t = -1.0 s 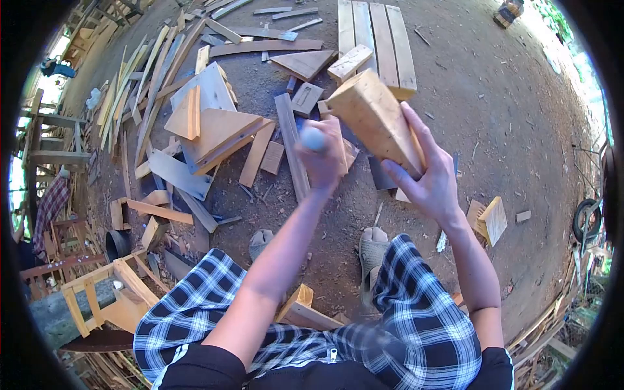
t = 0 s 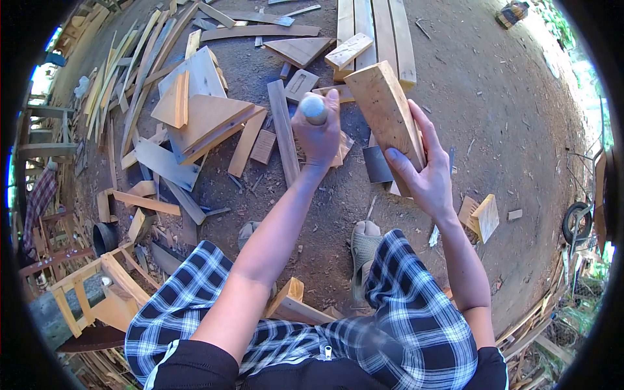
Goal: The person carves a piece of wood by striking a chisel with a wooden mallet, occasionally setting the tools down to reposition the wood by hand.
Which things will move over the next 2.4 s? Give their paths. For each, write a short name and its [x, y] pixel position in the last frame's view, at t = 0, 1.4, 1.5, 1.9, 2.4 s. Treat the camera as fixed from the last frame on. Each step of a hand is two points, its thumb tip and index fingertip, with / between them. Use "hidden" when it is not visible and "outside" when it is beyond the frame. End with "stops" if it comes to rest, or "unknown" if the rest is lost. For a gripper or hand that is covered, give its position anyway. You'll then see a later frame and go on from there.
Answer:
wooden block mallet: [387, 117] [385, 114] [383, 115] [401, 83] [367, 95]
chisel with pale round handle: [313, 110] [287, 106] [290, 106] [322, 107] [333, 120]
left hand: [333, 94]/[328, 108] [306, 83]/[302, 102] [309, 86]/[311, 101] [345, 94]/[339, 102] [358, 114]/[350, 105]
right hand: [386, 155]/[412, 104] [385, 148]/[412, 102] [385, 148]/[410, 102] [394, 123]/[433, 46] [379, 140]/[392, 77]

